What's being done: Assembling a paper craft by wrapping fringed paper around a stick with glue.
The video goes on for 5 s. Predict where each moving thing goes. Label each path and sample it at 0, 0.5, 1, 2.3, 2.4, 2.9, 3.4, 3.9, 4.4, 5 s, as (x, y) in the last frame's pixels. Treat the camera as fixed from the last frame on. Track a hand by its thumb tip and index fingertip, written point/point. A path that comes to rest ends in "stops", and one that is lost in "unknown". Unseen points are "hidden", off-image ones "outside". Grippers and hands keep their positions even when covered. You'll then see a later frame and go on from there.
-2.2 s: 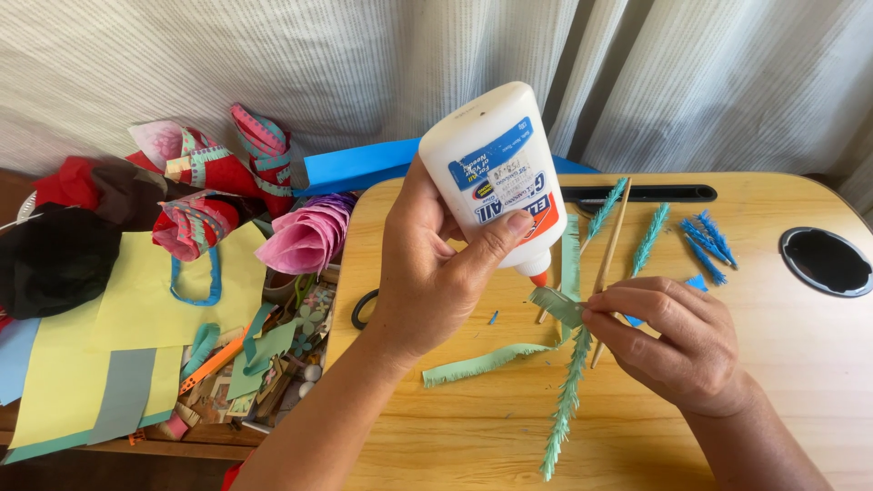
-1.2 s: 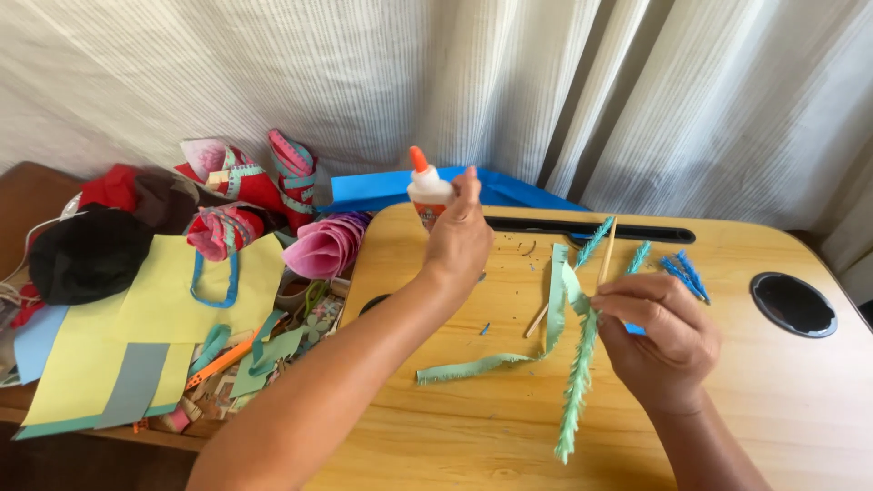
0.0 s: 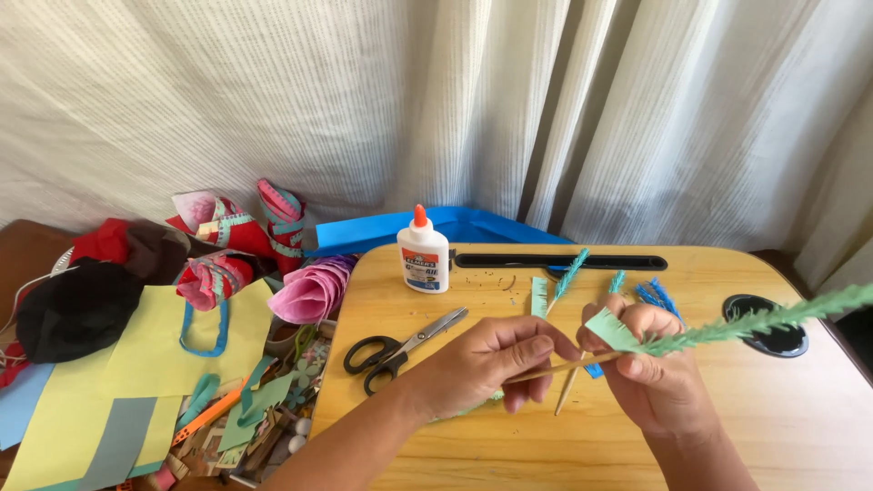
wooden stick wrapped in light green fringed paper: (703, 336) (706, 367) (669, 324) (621, 293) (615, 289) (614, 282) (607, 283) (617, 284) (577, 266) (585, 270)
left hand: (550, 343)/(577, 360) (562, 393)/(576, 412) (558, 366)/(566, 341) (526, 329)/(519, 335) (526, 329)/(520, 335) (527, 328)/(521, 330) (527, 326)/(521, 329) (529, 329)/(523, 332) (532, 326)/(526, 328) (534, 326)/(527, 326)
right hand: (626, 362)/(638, 358) (618, 397)/(625, 378) (601, 368)/(598, 359) (566, 351)/(585, 318) (567, 350)/(590, 314) (567, 348)/(600, 333) (568, 348)/(600, 336) (571, 343)/(598, 318) (575, 330)/(579, 324) (565, 340)/(569, 325)

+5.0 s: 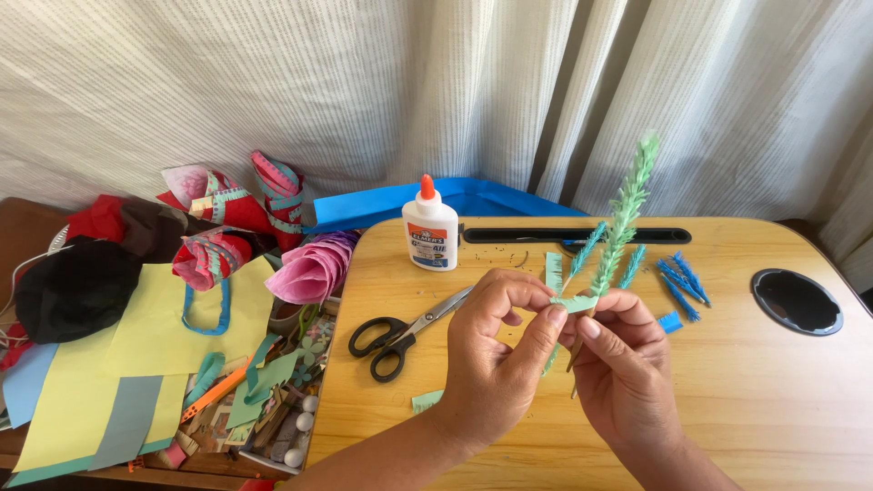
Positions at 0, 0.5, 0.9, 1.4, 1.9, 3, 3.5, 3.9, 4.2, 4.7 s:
left hand: (557, 312)/(550, 312) (559, 312)/(551, 312) (556, 310)/(551, 310) (554, 312)/(549, 310) (558, 313)/(551, 313) (561, 315)/(552, 317) (565, 317)/(554, 318) (566, 318)/(554, 320) (572, 318)/(559, 324) (569, 320)/(563, 325)
right hand: (586, 323)/(592, 308) (585, 324)/(597, 313) (584, 325)/(602, 314) (587, 324)/(601, 321) (583, 334)/(598, 329) (582, 330)/(581, 319) (583, 329)/(581, 323) (584, 328)/(582, 326) (588, 339)/(585, 324) (575, 345)/(578, 336)

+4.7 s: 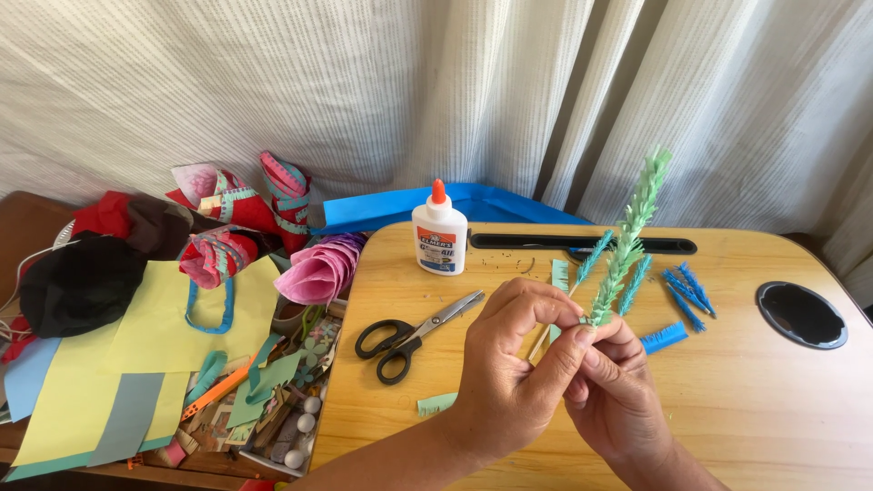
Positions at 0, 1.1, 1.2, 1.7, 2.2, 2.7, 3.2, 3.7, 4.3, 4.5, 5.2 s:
wooden stick wrapped in light green fringed paper: (622, 255) (615, 249) (611, 249) (596, 256) (635, 248) (648, 255) (677, 271) (711, 274) (724, 289) (723, 289) (729, 295)
left hand: (582, 326)/(575, 331) (584, 327)/(559, 308) (585, 328)/(558, 306) (569, 315)/(546, 294) (590, 353)/(588, 356) (592, 365)/(601, 360) (596, 376)/(609, 381) (588, 375)/(607, 377) (574, 365)/(596, 364) (575, 368)/(596, 369) (584, 378)/(599, 366)
right hand: (583, 352)/(586, 343) (589, 351)/(588, 341) (588, 350)/(586, 342) (587, 333)/(575, 323) (596, 324)/(601, 314) (634, 308)/(619, 256) (643, 323)/(638, 262) (708, 312)/(652, 268) (660, 325)/(673, 309) (662, 328)/(672, 310) (657, 331)/(652, 322)

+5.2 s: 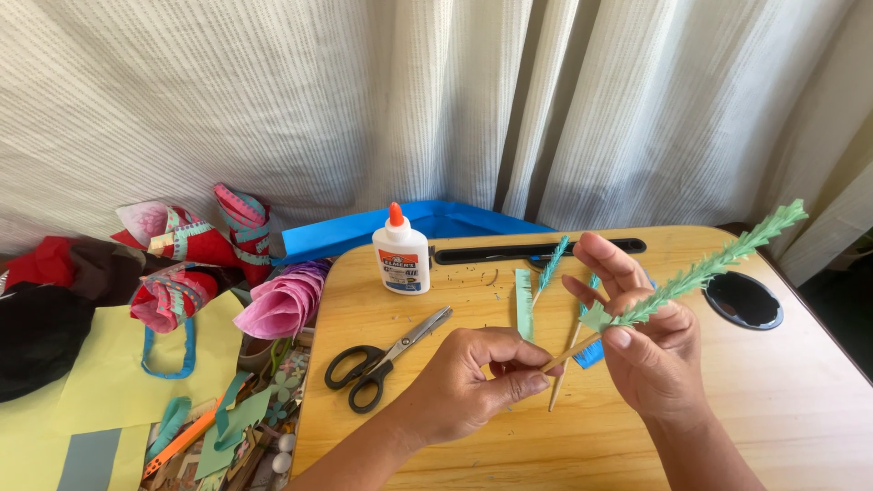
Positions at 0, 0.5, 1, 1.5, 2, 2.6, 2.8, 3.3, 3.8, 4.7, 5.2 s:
wooden stick wrapped in light green fringed paper: (668, 291) (671, 292) (676, 298) (670, 295) (675, 294) (672, 287) (671, 295) (671, 288) (655, 279) (643, 273) (634, 270)
left hand: (549, 382)/(563, 369) (547, 382)/(545, 376) (548, 379)/(540, 375) (549, 382)/(553, 384) (552, 384)/(547, 387) (550, 376)/(563, 384) (551, 379)/(566, 393) (552, 379)/(552, 384) (556, 378)/(545, 382) (566, 383)/(535, 388) (571, 385)/(541, 380)
right hand: (609, 331)/(604, 323) (604, 338)/(593, 327) (604, 338)/(602, 346) (598, 340)/(588, 338) (599, 344)/(596, 332) (605, 345)/(600, 319) (609, 349)/(591, 337) (597, 341)/(592, 322) (594, 335)/(591, 332) (587, 339)/(596, 332) (595, 326)/(582, 323)

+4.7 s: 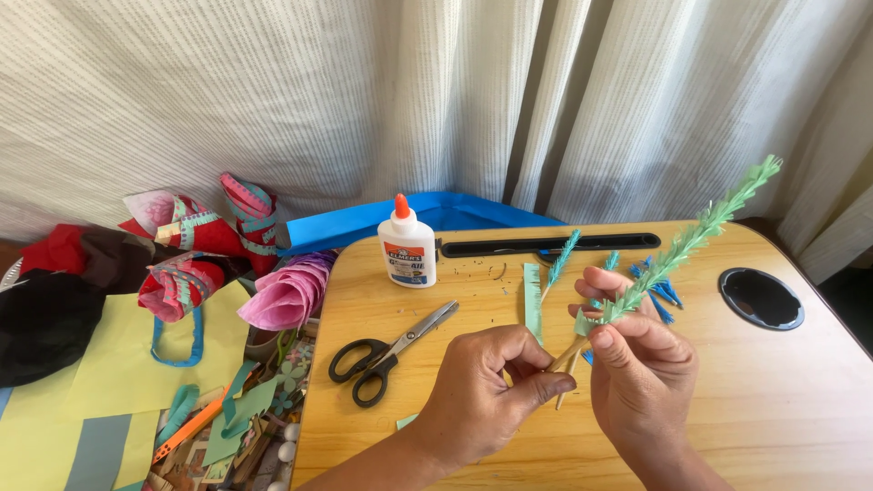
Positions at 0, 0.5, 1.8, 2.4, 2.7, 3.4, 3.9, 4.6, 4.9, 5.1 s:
wooden stick wrapped in light green fringed paper: (659, 270) (649, 266) (640, 261) (633, 262) (631, 256) (641, 260) (635, 259) (644, 268) (634, 252) (619, 256)
left hand: (575, 382)/(543, 386) (580, 385)/(549, 378) (575, 376)/(552, 374) (578, 376)/(549, 374) (579, 375)/(545, 371) (572, 366)/(558, 368) (565, 366)/(549, 355) (555, 359)/(554, 364) (543, 350)/(555, 356) (549, 354)/(569, 361)
right hand: (597, 337)/(607, 330) (606, 324)/(593, 320) (597, 323)/(593, 322) (593, 321)/(581, 324) (586, 324)/(586, 320) (563, 353)/(578, 323) (597, 319)/(583, 319) (597, 349)/(594, 275) (595, 315)/(598, 294) (604, 308)/(600, 298)

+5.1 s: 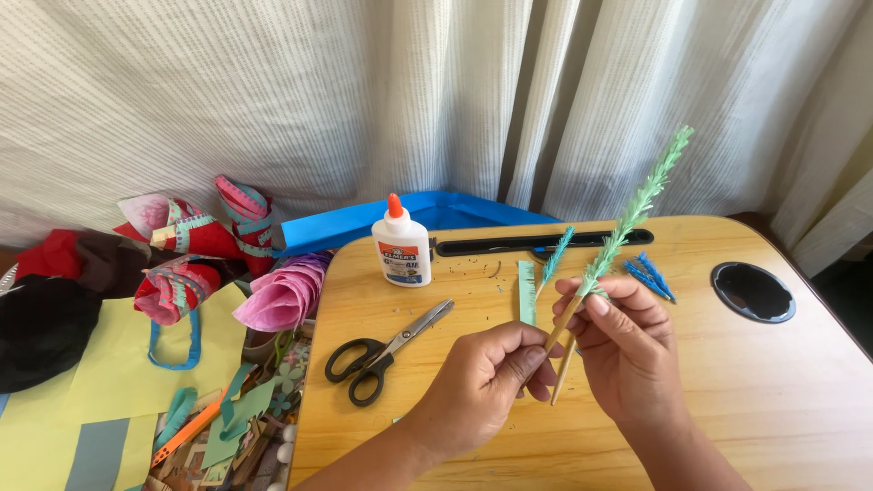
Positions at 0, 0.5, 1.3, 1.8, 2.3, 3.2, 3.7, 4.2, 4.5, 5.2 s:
wooden stick wrapped in light green fringed paper: (608, 252) (605, 253) (587, 269) (595, 275) (597, 275) (603, 283) (609, 299) (614, 298) (628, 291) (649, 287)
left hand: (541, 351)/(561, 357) (551, 359)/(551, 366) (548, 361)/(572, 371) (552, 367)/(570, 382) (551, 366)/(570, 383) (551, 366)/(568, 385) (553, 382)/(573, 398) (553, 382)/(575, 398) (550, 372)/(571, 384) (551, 368)/(566, 366)
right hand: (595, 304)/(591, 294) (575, 316)/(601, 284) (594, 304)/(594, 284) (591, 308)/(603, 263) (591, 311)/(610, 262) (595, 311)/(595, 266) (604, 326)/(570, 262) (602, 331)/(571, 260) (603, 326)/(593, 253) (607, 327)/(616, 244)

